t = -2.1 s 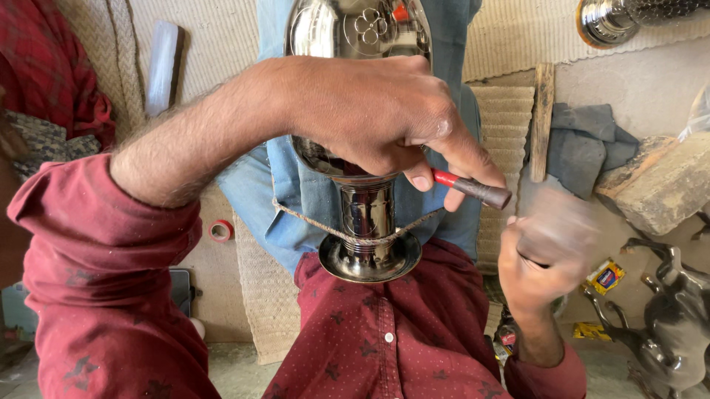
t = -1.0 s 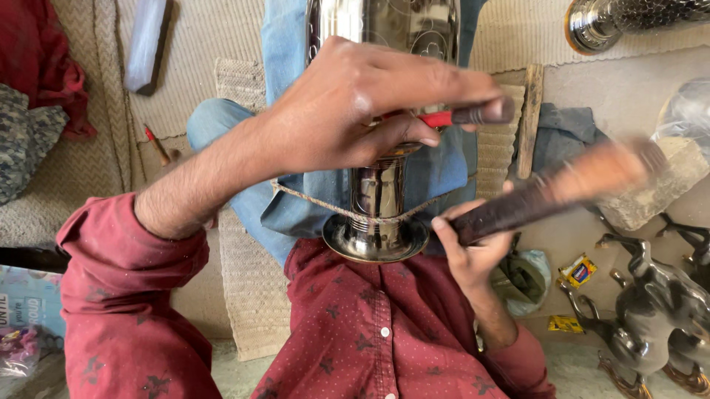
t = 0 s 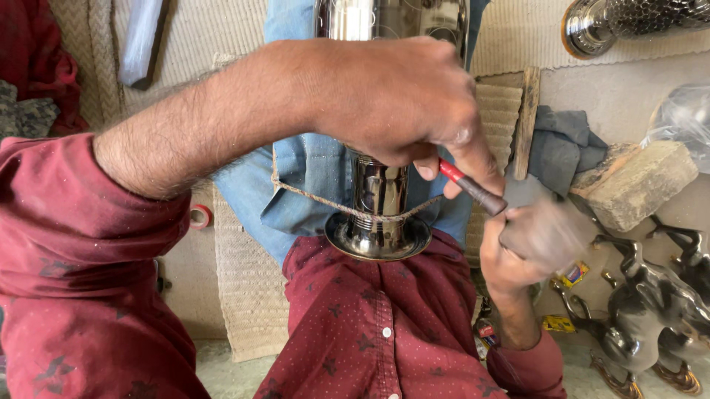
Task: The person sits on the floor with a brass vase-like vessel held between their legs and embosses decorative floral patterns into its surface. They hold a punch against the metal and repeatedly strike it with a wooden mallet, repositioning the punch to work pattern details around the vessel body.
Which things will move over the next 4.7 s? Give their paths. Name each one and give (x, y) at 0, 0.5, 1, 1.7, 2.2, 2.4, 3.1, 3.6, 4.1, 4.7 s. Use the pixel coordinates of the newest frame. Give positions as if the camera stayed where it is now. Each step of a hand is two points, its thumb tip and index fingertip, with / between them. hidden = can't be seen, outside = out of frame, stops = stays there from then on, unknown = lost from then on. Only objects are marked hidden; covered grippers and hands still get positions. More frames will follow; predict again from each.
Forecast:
metal punch with red band: (465, 183) (488, 148) (489, 151) (456, 87) (401, 99) (376, 115) (294, 179) (326, 196) (360, 155) (429, 175)
dark wooden mallet stick: (541, 235) (602, 207) (572, 198) (643, 96) (631, 38) (575, 91) (465, 196) (481, 206) (572, 249) (592, 174)
shiny metal vase with floral engraving: (386, 91) (386, 91) (386, 91) (386, 91) (386, 91) (386, 91) (393, 94) (394, 88) (407, 99) (407, 99)
left hand: (433, 181)/(503, 201) (445, 167)/(547, 150) (446, 165)/(543, 144) (429, 113)/(462, 51) (399, 109)/(395, 69) (392, 113)/(386, 104) (317, 169)/(272, 156) (338, 190)/(306, 182) (374, 172)/(362, 132) (412, 189)/(449, 150)
right hand: (508, 216)/(549, 221) (520, 214)/(619, 223) (542, 216)/(665, 223) (604, 170)/(631, 122) (597, 135)/(588, 63) (598, 138)/(580, 62) (430, 260)/(432, 227) (414, 256)/(435, 199) (449, 215)/(505, 187) (503, 226)/(558, 199)

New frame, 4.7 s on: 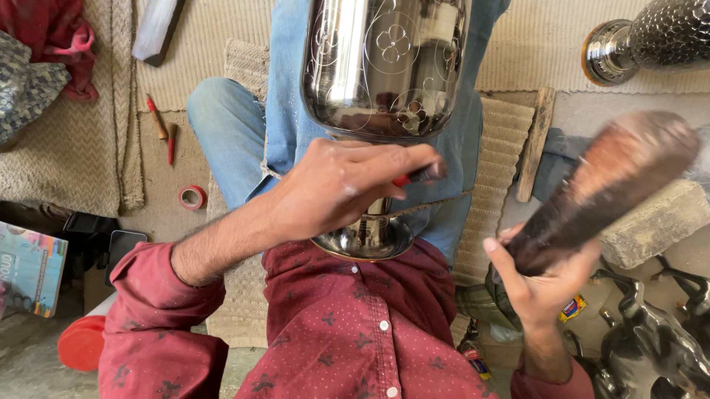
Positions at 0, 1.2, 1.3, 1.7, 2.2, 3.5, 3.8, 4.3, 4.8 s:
metal punch with red band: (413, 176) (361, 163) (357, 162) (399, 171) (418, 187) (360, 173) (359, 187) (358, 176) (371, 174)
dark wooden mallet stick: (593, 194) (490, 157) (489, 136) (533, 146) (537, 195) (487, 106) (440, 143) (469, 139) (461, 152)
left hand: (395, 190)/(434, 151) (381, 179)/(350, 143) (381, 178)/(349, 143) (393, 183)/(409, 143) (399, 196)/(443, 166) (374, 186)/(361, 148) (373, 193)/(345, 170) (375, 189)/(340, 165) (376, 185)/(338, 164)
right hand: (494, 241)/(555, 218) (594, 208)/(528, 133) (592, 204)/(545, 116) (588, 222)/(566, 179) (522, 231)/(587, 193) (557, 185)/(517, 89) (579, 185)/(485, 107) (584, 193)/(506, 116) (552, 187)/(510, 106)

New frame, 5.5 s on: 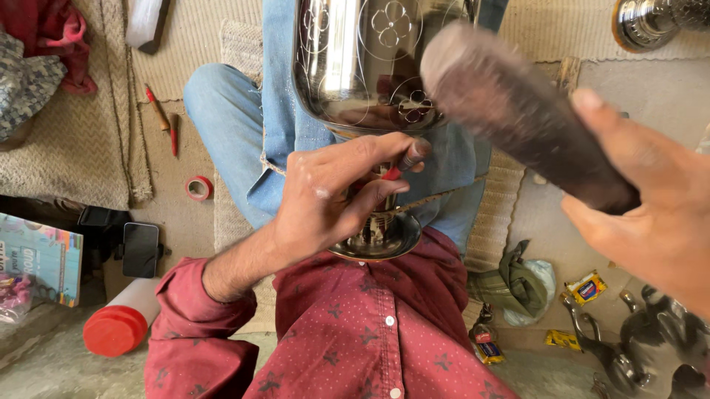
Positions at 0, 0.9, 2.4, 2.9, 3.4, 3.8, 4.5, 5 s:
metal punch with red band: (402, 164) (435, 203) (459, 200) (452, 172) (404, 140) (355, 153) (353, 146) (364, 149)
dark wooden mallet stick: (530, 120) (513, 218) (634, 276) (555, 187) (556, 99) (490, 96) (515, 68) (462, 112)
left hand: (395, 183)/(408, 139) (390, 204)/(465, 187) (411, 189)/(495, 184) (396, 183)/(479, 140) (389, 164)/(398, 116) (377, 160)/(340, 125) (380, 165)/(327, 135) (366, 170)/(316, 134)
right hand: (575, 194)/(591, 104) (513, 231)/(562, 213) (545, 236)/(661, 254) (558, 221)/(620, 194) (611, 185)/(638, 88) (613, 148)/(542, 70) (656, 130)/(583, 48) (594, 143)/(528, 76)

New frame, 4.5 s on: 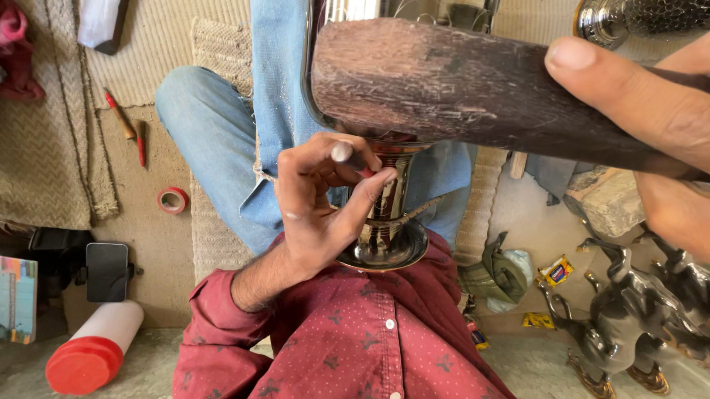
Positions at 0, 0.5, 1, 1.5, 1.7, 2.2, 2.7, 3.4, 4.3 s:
metal punch with red band: (356, 163) (368, 166) (381, 170) (421, 174) (427, 178) (408, 173) (351, 159) (403, 160) (414, 165)
dark wooden mallet stick: (505, 94) (457, 131) (498, 146) (572, 142) (526, 169) (477, 173) (490, 109) (500, 136) (533, 137)
left hand: (379, 179)/(335, 154) (366, 183)/(321, 153) (382, 177)/(382, 147) (386, 185)/(443, 148) (380, 188)/(443, 153) (371, 184)/(419, 161) (372, 174)/(345, 136) (383, 176)/(411, 137) (385, 182)/(431, 141)
right hand: (620, 150)/(564, 82) (569, 158)/(517, 103) (567, 174)/(550, 105) (516, 204)/(563, 162) (511, 208)/(541, 180) (490, 215)/(525, 179) (545, 160)/(571, 103) (541, 181)/(570, 110) (507, 193)/(535, 145)

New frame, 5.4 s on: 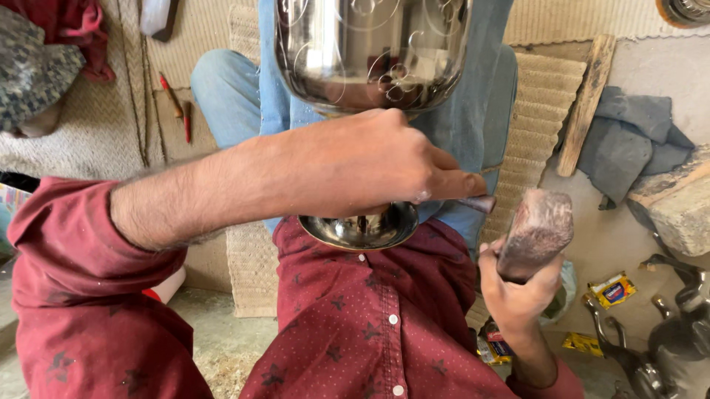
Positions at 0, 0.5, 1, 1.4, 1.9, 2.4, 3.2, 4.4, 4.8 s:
metal punch with red band: (459, 201) (458, 219) (446, 173) (436, 180) (432, 182) (376, 145) (344, 161) (258, 148) (280, 164)
dark wooden mallet stick: (535, 235) (580, 273) (578, 220) (635, 226) outside (569, 126) (461, 101) (443, 157) (489, 226)
shiny metal vase with floral engraving: (368, 64) (368, 64) (368, 64) (368, 64) (368, 64) (368, 64) (368, 64) (368, 64) (375, 39)
left hand: (410, 192)/(486, 197) (421, 202)/(485, 213) (391, 175)/(475, 146) (361, 181)/(467, 154) (363, 187)/(453, 159) (370, 158)/(377, 106) (367, 166)/(332, 144) (301, 149)/(240, 142) (316, 163)/(264, 155)
right hand: (492, 247)/(536, 234) (506, 244)/(579, 238) (506, 239)/(587, 219) (560, 238)/(681, 234) (591, 235)/(638, 222) (675, 195)/(692, 108) (644, 105)/(448, 45) (423, 238)/(429, 166) (400, 268)/(425, 224)

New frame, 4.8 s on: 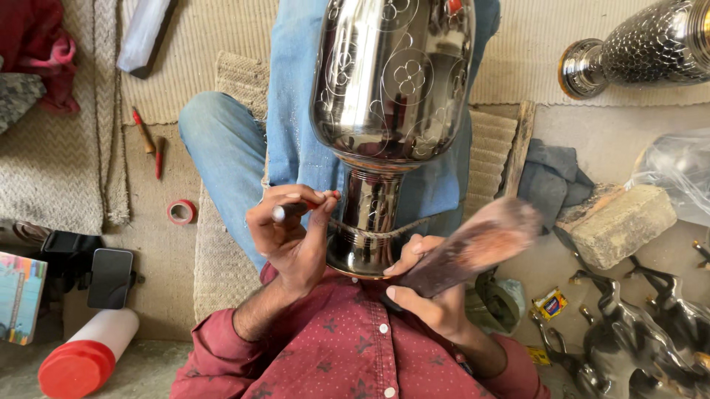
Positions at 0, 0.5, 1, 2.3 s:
metal punch with red band: (302, 206) (311, 185) (438, 91) (413, 112)
dark wooden mallet stick: (464, 253) (549, 273) (575, 227) (593, 97)
left hand: (329, 205)/(292, 199) (341, 192)/(325, 172) (420, 128)/(439, 59) (410, 116)/(423, 64)
right hand: (394, 291)/(416, 252) (438, 260)/(491, 233) (461, 244)/(484, 235) (651, 182)/(661, 143)

